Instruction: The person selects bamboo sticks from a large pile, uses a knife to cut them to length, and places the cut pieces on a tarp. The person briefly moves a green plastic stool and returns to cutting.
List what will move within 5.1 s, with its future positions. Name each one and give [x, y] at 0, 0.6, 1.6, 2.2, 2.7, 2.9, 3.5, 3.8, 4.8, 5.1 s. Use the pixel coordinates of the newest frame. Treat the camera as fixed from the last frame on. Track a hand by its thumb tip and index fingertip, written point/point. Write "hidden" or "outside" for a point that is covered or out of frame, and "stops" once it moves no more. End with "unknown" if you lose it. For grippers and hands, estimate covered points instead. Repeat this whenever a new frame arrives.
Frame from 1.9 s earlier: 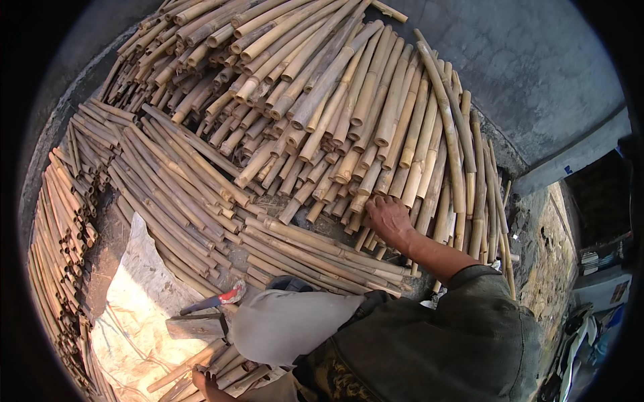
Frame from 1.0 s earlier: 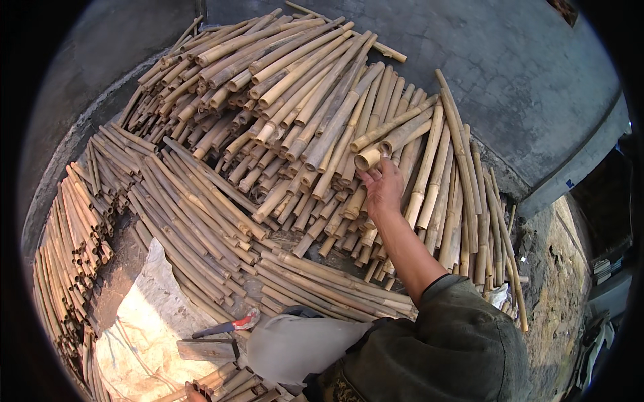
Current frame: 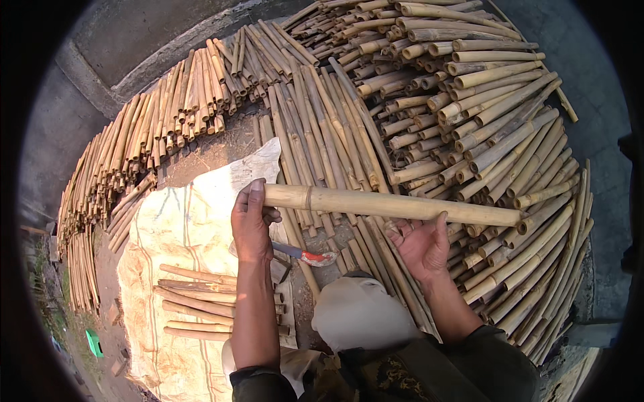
thick tan bamboo stick: [387, 205] [190, 270] [194, 321] [199, 329] [199, 327] [202, 330] [195, 335] [194, 337] [188, 331] [189, 333]
red-handled knife: [300, 254] [291, 251] [266, 255] [263, 256] [266, 254] [246, 283] [256, 267] [256, 282] [263, 256] [256, 263]
left hand: [256, 184]/[265, 183] [104, 327]/[113, 322] [126, 387]/[135, 382] outside/[148, 396] outside/[142, 390] outside/[144, 396] outside/[138, 394] outside/[135, 395] outside/[130, 385] [130, 398]/[133, 384]
right hand: [443, 214]/[418, 197] [324, 265]/[328, 251] [293, 273]/[295, 268] [293, 276]/[295, 270] [295, 272]/[297, 266] [287, 289]/[288, 283] [287, 283]/[288, 277] [290, 288]/[290, 282] [292, 276]/[294, 271] [290, 282]/[292, 277]

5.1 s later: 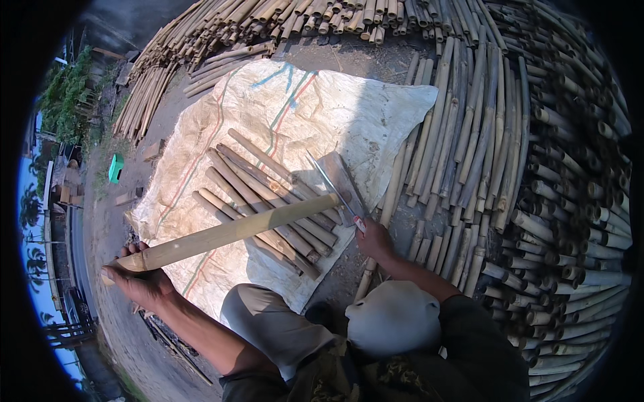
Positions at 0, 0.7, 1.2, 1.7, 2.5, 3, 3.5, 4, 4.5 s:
thick tan bamboo stick: [221, 235] [207, 246] [220, 234] [213, 216] [277, 197] [271, 183] [271, 183] hidden hidden
red-handled knife: [338, 193] [345, 195] [352, 192] [348, 195] [364, 201] [365, 203] [365, 203] hidden hidden
left hand: [104, 268]/[118, 250] [110, 284]/[121, 259] [114, 269]/[123, 253] [221, 207]/[214, 202] [256, 198]/[248, 200] [246, 360]/[263, 364] [182, 344]/[200, 351] [126, 317]/[138, 318] [102, 240]/[115, 245]
right hand: [356, 233]/[361, 229] [365, 229]/[369, 225] [365, 225]/[370, 223] [369, 229]/[375, 226] [396, 252]/[404, 240] [488, 313]/[492, 305] [350, 122]/[373, 141] [186, 149]/[199, 162] [150, 71]/[158, 72]

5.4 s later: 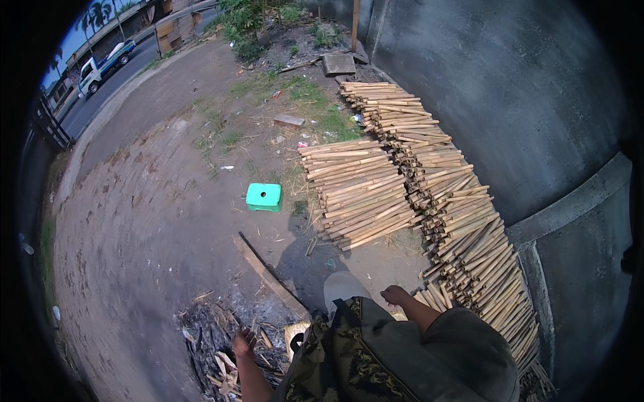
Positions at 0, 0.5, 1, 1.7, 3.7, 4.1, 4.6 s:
green plastic stool: [264, 197] [264, 197] [263, 198] [276, 217] outside outside outside
left hand: [237, 329]/[239, 327] [287, 368]/[293, 369] [350, 342]/[359, 348] [393, 299]/[402, 301] outside/[405, 400] outside outside
right hand: [380, 294]/[385, 300] [308, 224]/[313, 225] [273, 203]/[274, 198] [285, 223]/[281, 215] outside/[283, 397] outside/[300, 399] outside

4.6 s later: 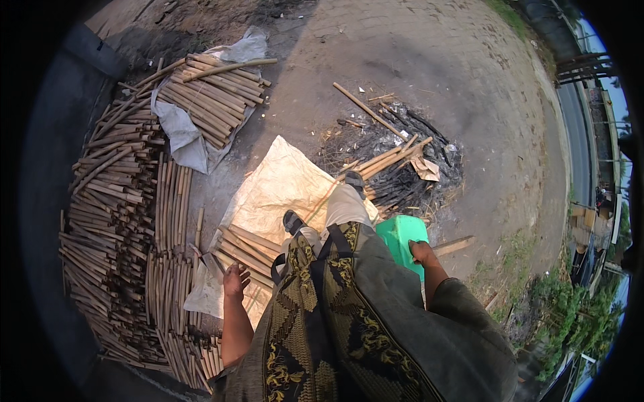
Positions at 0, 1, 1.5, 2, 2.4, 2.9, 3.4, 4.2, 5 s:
green plastic stool: [402, 242] [383, 235] [380, 219] [371, 174] [354, 215] [334, 246] [251, 223] [231, 209] [234, 202]
left hand: [234, 263]/[236, 261] [225, 273]/[227, 273] [221, 256]/[225, 259] [218, 134]/[219, 140] [223, 118]/[221, 125] [209, 139]/[210, 139] [188, 147]/[184, 149] [199, 130]/[196, 129] [278, 167]/[273, 161]
right hand: [410, 240]/[412, 250] [390, 231]/[391, 239] [385, 215]/[389, 225] [374, 176]/[373, 186] [361, 218]/[356, 225] [327, 257]/[319, 257] [247, 226]/[241, 225] [225, 204]/[221, 203] [228, 185]/[228, 185]

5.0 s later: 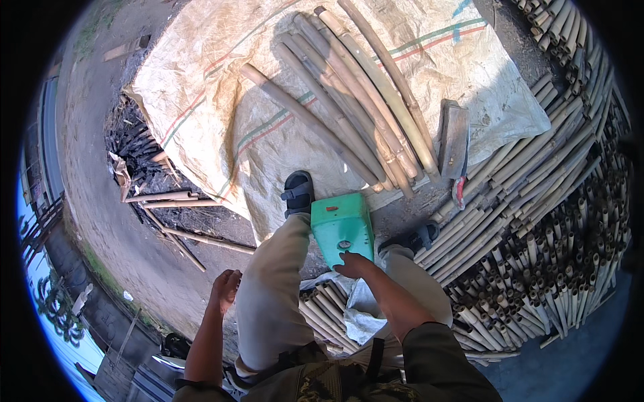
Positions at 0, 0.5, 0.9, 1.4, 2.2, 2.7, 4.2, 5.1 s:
green plastic stool: [342, 230] [345, 249] hidden hidden hidden [357, 241] hidden hidden
slender tan bamboo stick: [206, 239] [206, 239] [206, 239] [204, 238] [140, 185] [356, 104] [444, 178] hidden
left hand: [237, 272]/[243, 278] [251, 247]/[246, 253] [254, 246]/[251, 256] [251, 235]/[252, 238] [245, 202]/[245, 145] [277, 161]/[280, 154] [452, 174]/[450, 136] [448, 160]/[447, 142]
right hand: [333, 262]/[340, 251] [340, 236]/[343, 227] [386, 153]/[389, 143] [425, 164]/[427, 149] [301, 197]/[292, 158] [395, 145]/[408, 139] [416, 261]/[419, 260] [440, 308]/[442, 309]

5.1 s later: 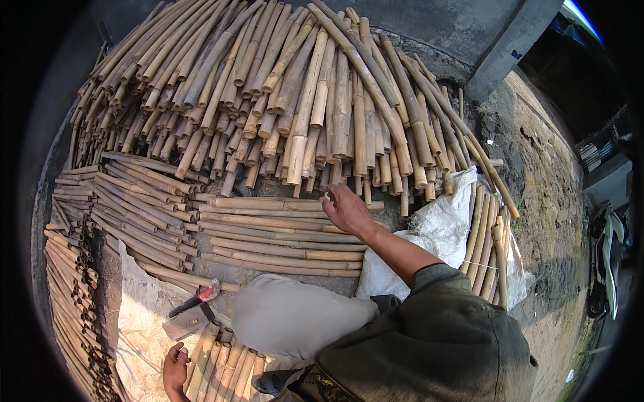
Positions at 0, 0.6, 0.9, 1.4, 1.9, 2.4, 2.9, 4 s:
long curved bamboo stick: [369, 82] [369, 82] [356, 58] [352, 74] stops
light brown bamboo stick: hidden [372, 59] [372, 59] [372, 59] [370, 77] [378, 90] [393, 87] [392, 79]
left hand: [184, 350]/[182, 345] [198, 364]/[196, 357] [203, 372]/[198, 365] [200, 372]/[197, 365] [197, 374]/[196, 367] [197, 373]/[195, 365] [196, 373]/[194, 367] [209, 385]/[208, 384]
right hand: [327, 202]/[331, 189] [334, 136]/[340, 126] [384, 127]/[395, 117] [378, 118]/[389, 113] [372, 146]/[382, 134] [381, 145]/[369, 147] [393, 140]/[398, 140] [235, 106]/[241, 83]

